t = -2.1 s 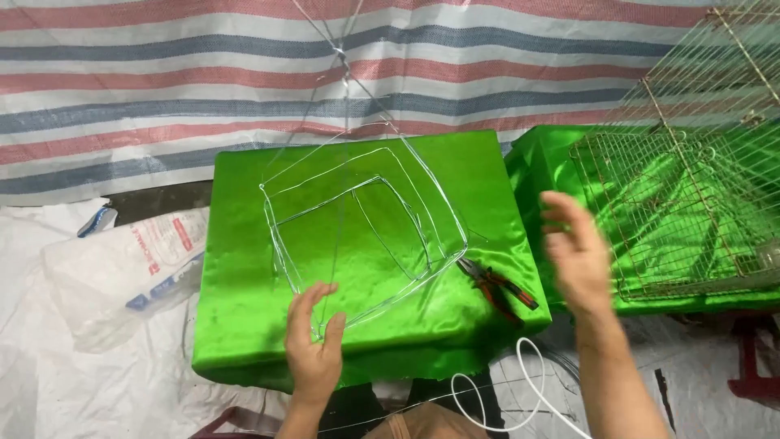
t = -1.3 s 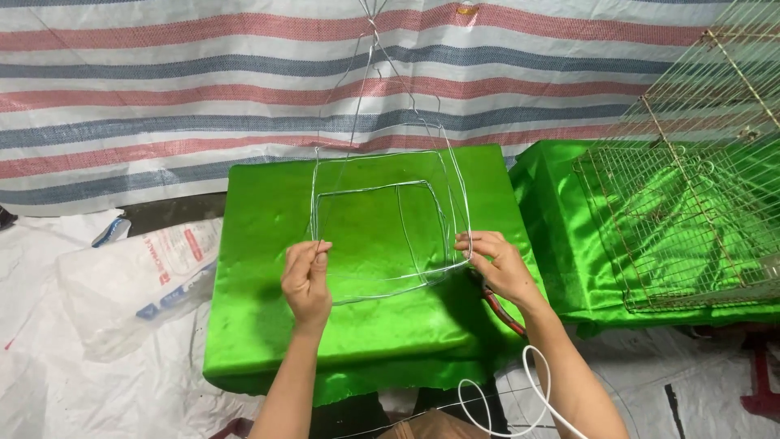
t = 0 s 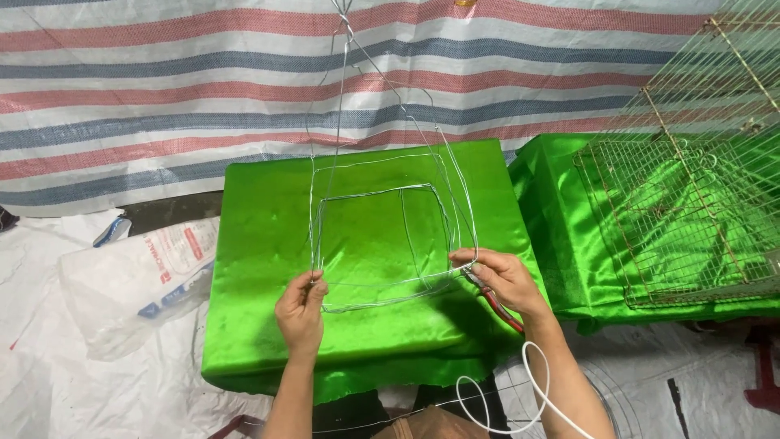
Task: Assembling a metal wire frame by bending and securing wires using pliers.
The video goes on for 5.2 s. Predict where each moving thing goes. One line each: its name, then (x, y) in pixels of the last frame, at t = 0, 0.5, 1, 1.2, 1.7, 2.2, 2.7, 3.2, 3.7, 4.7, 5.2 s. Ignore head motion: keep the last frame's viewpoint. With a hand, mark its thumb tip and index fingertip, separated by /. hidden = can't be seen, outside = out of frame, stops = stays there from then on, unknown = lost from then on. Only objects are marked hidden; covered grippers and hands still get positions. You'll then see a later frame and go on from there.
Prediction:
left hand: (322, 285)/(320, 272) (324, 285)/(321, 275) (324, 283)/(321, 276) (323, 282)/(321, 275) (317, 276)/(317, 271) (320, 275)/(323, 266) (312, 273)/(316, 264) (317, 273)/(318, 265) (314, 273)/(316, 265) (308, 272)/(310, 265) (315, 280)/(304, 263)
right hand: (470, 266)/(453, 259) (472, 263)/(465, 283) (482, 264)/(489, 235) (475, 266)/(468, 253) (470, 267)/(464, 262) (497, 153)/(491, 152) (445, 129)/(437, 134) (478, 147)/(472, 143) (472, 180)/(454, 178) (482, 183)/(465, 180) (516, 251)/(511, 232)

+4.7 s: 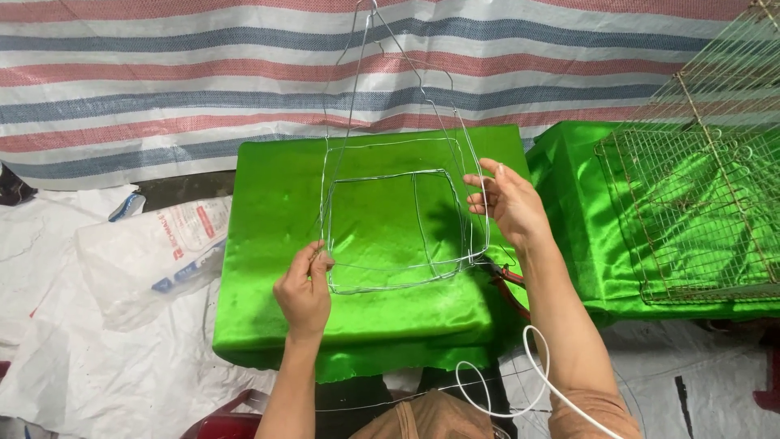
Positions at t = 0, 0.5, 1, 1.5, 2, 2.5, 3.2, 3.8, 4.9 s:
left hand: (319, 253)/(321, 245) (326, 260)/(315, 243) (263, 285)/(248, 266) (336, 300)/(316, 275) (351, 293)/(339, 276) (352, 285)/(310, 271) (350, 284)/(334, 282) (355, 290)/(338, 285) (354, 292)/(325, 274)
right hand: (499, 168)/(481, 165) (532, 239)/(528, 219) (527, 272)/(554, 239) (506, 288)/(502, 283) (451, 280)/(458, 266) (444, 270)/(457, 254) (452, 266)/(457, 276) (467, 287)/(480, 285) (475, 281)/(481, 277)

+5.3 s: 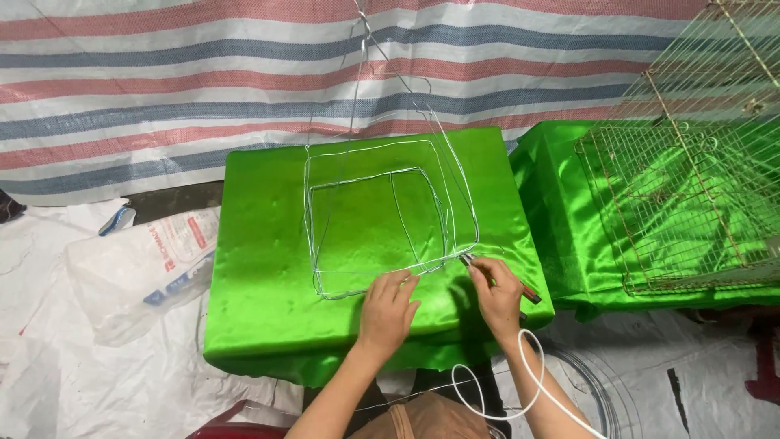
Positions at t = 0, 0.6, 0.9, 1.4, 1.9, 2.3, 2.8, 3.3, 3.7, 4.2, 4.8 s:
silver wire cage frame: (384, 190) (372, 189) (360, 191) (364, 190) (367, 190) (361, 189) (353, 167) (362, 167) (369, 183) stops
left hand: (418, 301)/(413, 280) (391, 278)/(394, 276) (370, 281)/(371, 280) (440, 268)/(434, 266) (437, 269)/(441, 259) (430, 269)/(431, 251) (302, 263)/(267, 237) (308, 247)/(295, 240) (324, 272)/(308, 263) (421, 279)/(420, 263) (441, 259)/(442, 252)
right hand: (472, 267)/(473, 261) (448, 255)/(446, 254) (433, 264)/(430, 260) (431, 266)/(424, 258) (449, 270)/(447, 256) (442, 260)/(438, 252) (447, 201)/(439, 202) (457, 200)/(449, 200) (454, 231)/(446, 225) (455, 247)/(444, 236) (449, 256)/(444, 246)

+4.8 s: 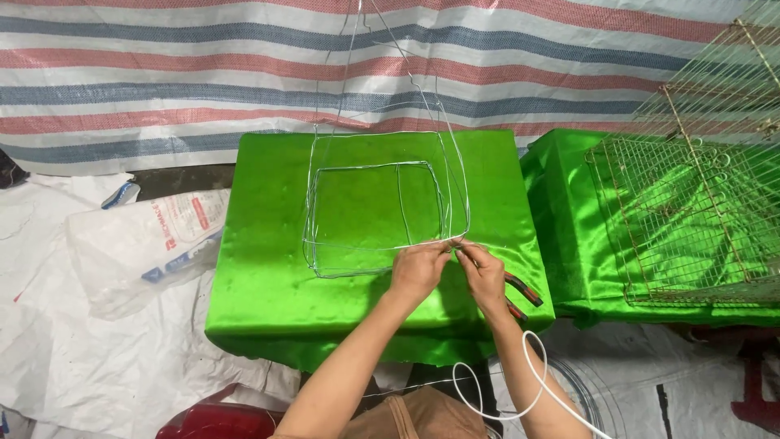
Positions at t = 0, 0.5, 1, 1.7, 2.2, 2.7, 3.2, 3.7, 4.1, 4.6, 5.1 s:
left hand: (448, 256)/(448, 249) (450, 252)/(455, 243) (448, 251)/(453, 249) (441, 251)/(447, 254) (442, 266)/(447, 241) (431, 247)/(438, 247) (435, 247)/(434, 264) (441, 259)/(442, 258) (437, 270)/(443, 276) (441, 292)/(444, 296) (437, 295)/(437, 298)
right hand: (457, 254)/(452, 243) (451, 254)/(451, 251) (488, 251)/(480, 243) (425, 273)/(436, 256) (409, 266)/(448, 226) (422, 244)/(430, 224) (425, 239)/(419, 233) (441, 225)/(446, 217) (451, 269)/(453, 258) (454, 289)/(445, 280) (469, 270)/(465, 272)

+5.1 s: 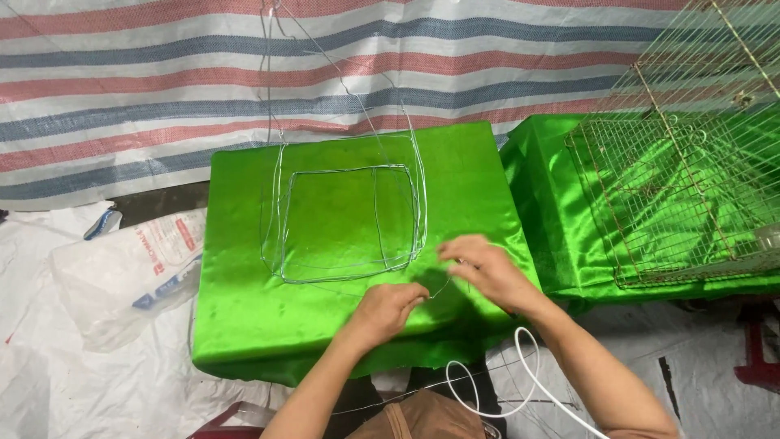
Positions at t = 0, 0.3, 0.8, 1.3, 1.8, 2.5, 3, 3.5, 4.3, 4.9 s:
red and black pliers: (487, 275) (483, 274) (513, 282) (443, 325) (444, 326) (445, 323) (454, 326) (449, 324) (455, 315) (452, 321)
left hand: (422, 299)/(423, 301) (422, 291)/(431, 292) (421, 284)/(432, 281) (425, 281)/(428, 281) (423, 283)/(427, 283) (418, 286)/(426, 283) (424, 286)/(429, 284) (421, 287)/(428, 285) (420, 295)/(429, 288) (412, 298)/(419, 292)
right hand: (452, 271)/(448, 272) (475, 290)/(485, 282) (505, 287)/(511, 296) (450, 369)/(439, 345) (449, 374)/(440, 349) (438, 366)/(437, 349) (439, 362)/(433, 340) (438, 366)/(431, 345) (451, 343)/(443, 317) (441, 345)/(436, 325)

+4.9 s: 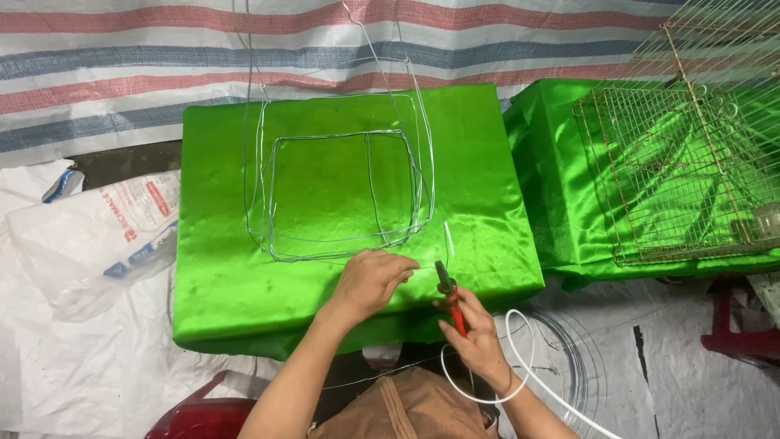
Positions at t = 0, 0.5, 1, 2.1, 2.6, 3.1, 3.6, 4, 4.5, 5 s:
red and black pliers: (451, 298) (450, 283) (457, 296) (461, 295) (445, 306) (426, 304) (453, 286) (440, 290) (402, 294) (405, 299)
left hand: (410, 274)/(417, 268) (414, 274)/(420, 277) (411, 266)/(429, 261) (428, 283)/(427, 288) (414, 307)/(418, 310) (402, 303)/(404, 316) (406, 280)/(411, 283) (412, 308)/(413, 311) (378, 315)/(368, 322) (382, 314)/(374, 321)
right hand: (439, 322)/(434, 302) (445, 285)/(452, 287) (448, 323)/(444, 301) (459, 302)/(460, 299) (442, 323)/(438, 311) (421, 328)/(417, 327) (460, 311)/(445, 291) (441, 310)/(425, 298) (407, 311)/(398, 304) (398, 322)/(400, 317)

